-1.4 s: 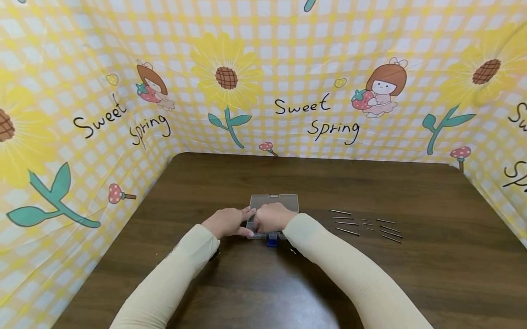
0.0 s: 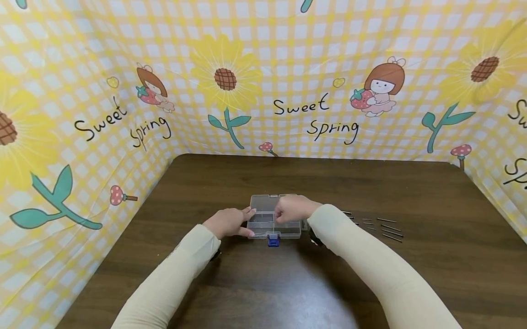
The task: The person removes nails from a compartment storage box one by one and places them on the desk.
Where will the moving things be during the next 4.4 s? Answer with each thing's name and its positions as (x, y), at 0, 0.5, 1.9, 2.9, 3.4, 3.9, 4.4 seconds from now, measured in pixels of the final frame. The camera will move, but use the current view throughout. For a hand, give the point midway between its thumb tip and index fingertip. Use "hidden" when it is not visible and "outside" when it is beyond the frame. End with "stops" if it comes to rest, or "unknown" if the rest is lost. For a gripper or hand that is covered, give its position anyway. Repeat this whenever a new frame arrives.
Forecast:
thin metal nail: (275, 220) (298, 221) (390, 241) stops
right hand: (271, 221) (293, 223) (379, 244) (382, 243) (361, 231) (322, 222) (292, 221)

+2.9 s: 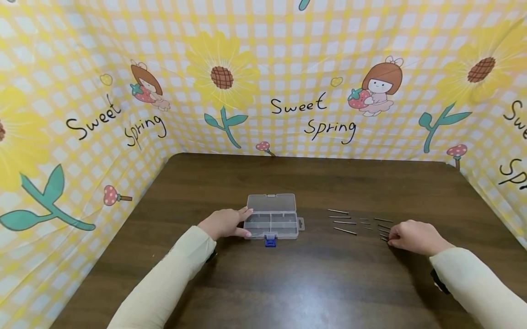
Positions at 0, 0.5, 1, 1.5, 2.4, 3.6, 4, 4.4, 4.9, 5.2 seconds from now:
thin metal nail: hidden hidden hidden hidden hidden (254, 227) (275, 218) (307, 216) (330, 222) (337, 225)
right hand: (379, 243) (358, 231) (319, 223) (290, 221) (246, 231) (250, 226) (273, 215) (305, 211) (328, 219) (335, 222)

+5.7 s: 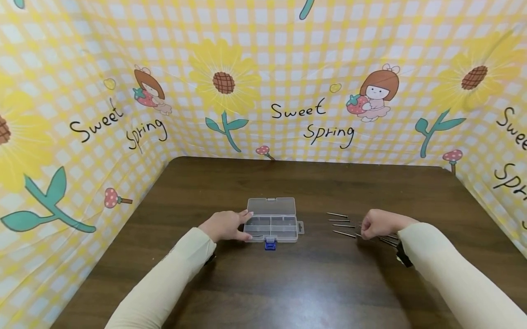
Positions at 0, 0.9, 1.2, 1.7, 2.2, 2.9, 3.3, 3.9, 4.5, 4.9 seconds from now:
thin metal nail: (362, 237) (389, 246) stops
right hand: (356, 237) (382, 247) (382, 249) (374, 244) (333, 223) (279, 217) (254, 225) (246, 234) stops

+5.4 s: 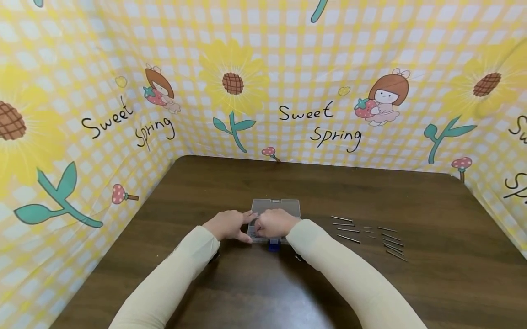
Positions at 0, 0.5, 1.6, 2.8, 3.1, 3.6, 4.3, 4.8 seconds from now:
thin metal nail: (258, 230) (270, 230) (334, 232) (395, 255) (396, 257) stops
right hand: (249, 232) (266, 229) (327, 233) (387, 257) (388, 258) (388, 258) (376, 244) (323, 231)

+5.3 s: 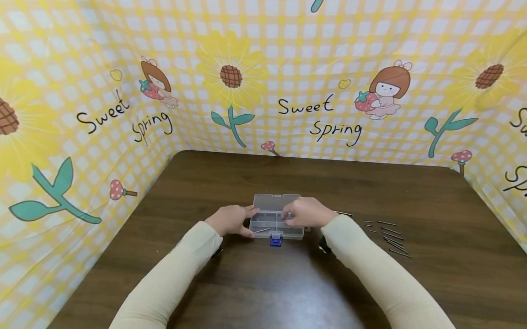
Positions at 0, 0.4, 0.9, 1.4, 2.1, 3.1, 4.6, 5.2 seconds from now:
thin metal nail: (261, 230) (261, 230) hidden hidden (265, 223) (312, 213) (375, 216) hidden
right hand: (276, 220) (258, 224) (255, 229) (256, 229) (259, 224) (310, 210) (373, 212) unknown

